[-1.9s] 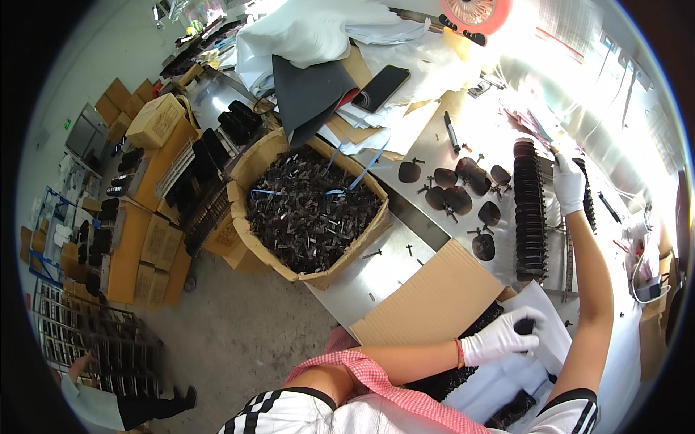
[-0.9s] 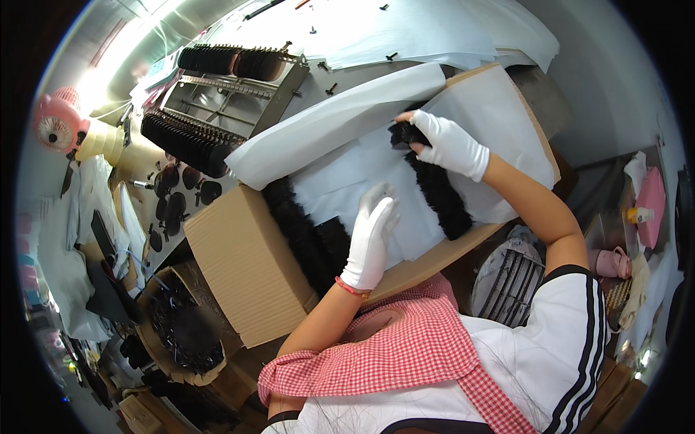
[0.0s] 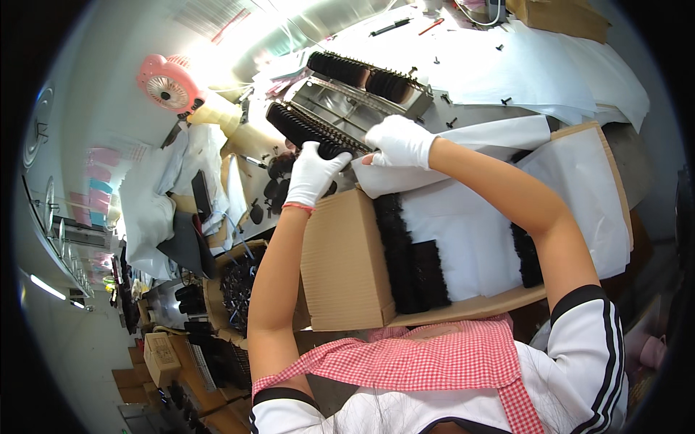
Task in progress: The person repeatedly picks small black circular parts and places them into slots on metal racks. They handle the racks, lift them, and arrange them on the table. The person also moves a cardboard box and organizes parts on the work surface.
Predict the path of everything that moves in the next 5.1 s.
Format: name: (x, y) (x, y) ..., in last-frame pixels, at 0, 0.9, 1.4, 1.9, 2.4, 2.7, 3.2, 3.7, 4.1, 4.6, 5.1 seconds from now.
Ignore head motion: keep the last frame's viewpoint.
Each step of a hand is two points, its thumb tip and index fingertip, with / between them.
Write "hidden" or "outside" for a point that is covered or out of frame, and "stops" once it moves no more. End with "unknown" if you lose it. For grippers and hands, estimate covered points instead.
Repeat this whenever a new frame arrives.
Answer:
stack of dark lenses: (329, 151) (318, 140) (334, 151) (360, 116) (360, 112) (333, 140) (357, 129) (360, 126) (331, 122) (361, 106) (364, 129)
left hand: (349, 157)/(318, 147) (323, 144)/(309, 139) (331, 158)/(331, 159) (328, 131)/(310, 128) (309, 133)/(299, 126) (328, 125)/(332, 123) (305, 120)/(275, 111) (309, 113)/(308, 116) (316, 126)/(317, 126) (293, 114)/(278, 99) (302, 108)/(294, 110)
right hand: (365, 162)/(378, 147) (355, 138)/(357, 131) (335, 171)/(319, 138) (362, 135)/(355, 124) (355, 131)/(348, 117) (331, 163)/(319, 113) (355, 145)/(349, 131) (359, 140)/(346, 128) (329, 142)/(319, 102) (353, 125)/(345, 105) (367, 146)/(353, 131)

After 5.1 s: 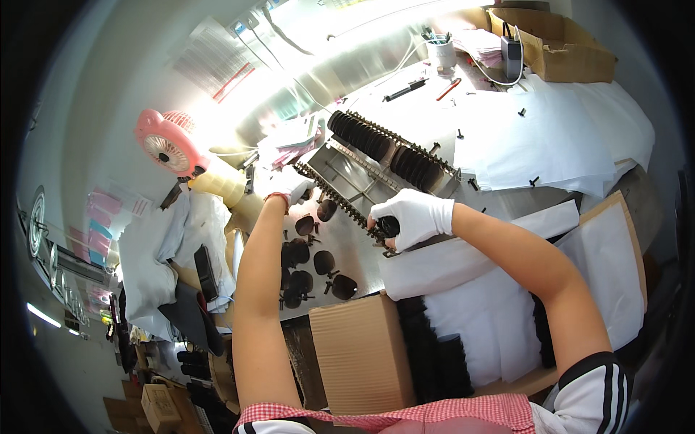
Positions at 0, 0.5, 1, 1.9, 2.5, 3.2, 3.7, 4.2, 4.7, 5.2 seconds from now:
stack of dark lenses: (388, 226) (385, 200) (433, 305) (447, 324) (431, 333) (445, 332) stops
stack of dark lenses: (417, 168) (417, 168) (417, 168) (417, 168) (417, 168) (410, 160) (412, 155) (386, 190) (395, 191) (397, 195)
left hand: (312, 185)/(304, 186) (312, 186)/(304, 175) (437, 284)/(436, 265) (465, 289)/(459, 301) (450, 267)/(452, 260) (428, 168)/(386, 156) (427, 170)/(412, 153) (388, 195)/(380, 190) (377, 154)/(342, 132) (389, 148)/(383, 157)
right hand: (391, 244)/(375, 226) (376, 220)/(363, 189) (426, 314)/(420, 272) (470, 325)/(471, 296) (435, 323)/(434, 316) (386, 241)/(385, 236) (386, 241)/(379, 242) (381, 231)/(397, 165) (393, 207)/(385, 188) (398, 214)/(381, 194)

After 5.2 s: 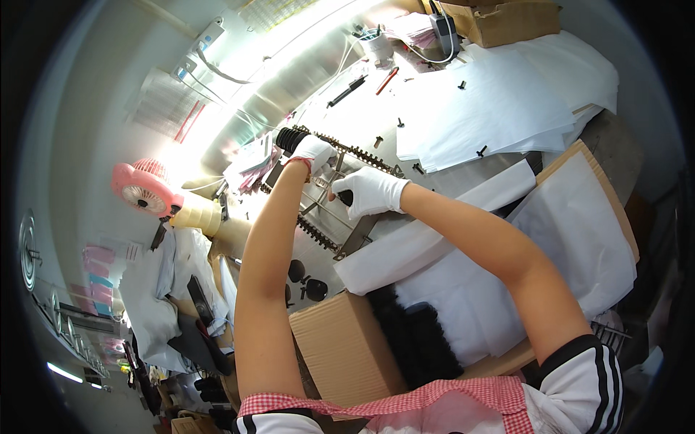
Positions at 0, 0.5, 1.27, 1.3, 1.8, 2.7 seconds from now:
stack of dark lenses: (345, 196) (343, 193) (332, 207) (336, 211) (351, 273) (314, 277)
left hand: (336, 152)/(331, 162) (311, 153)/(305, 151) (337, 183)/(345, 181) (340, 189)/(347, 181) (354, 270)/(354, 242) (322, 276)/(330, 269)
right hand: (350, 213)/(332, 198) (344, 203)/(327, 185) (336, 236)/(320, 168) (341, 241)/(322, 169) (343, 257)/(341, 256) (331, 288)/(293, 268)

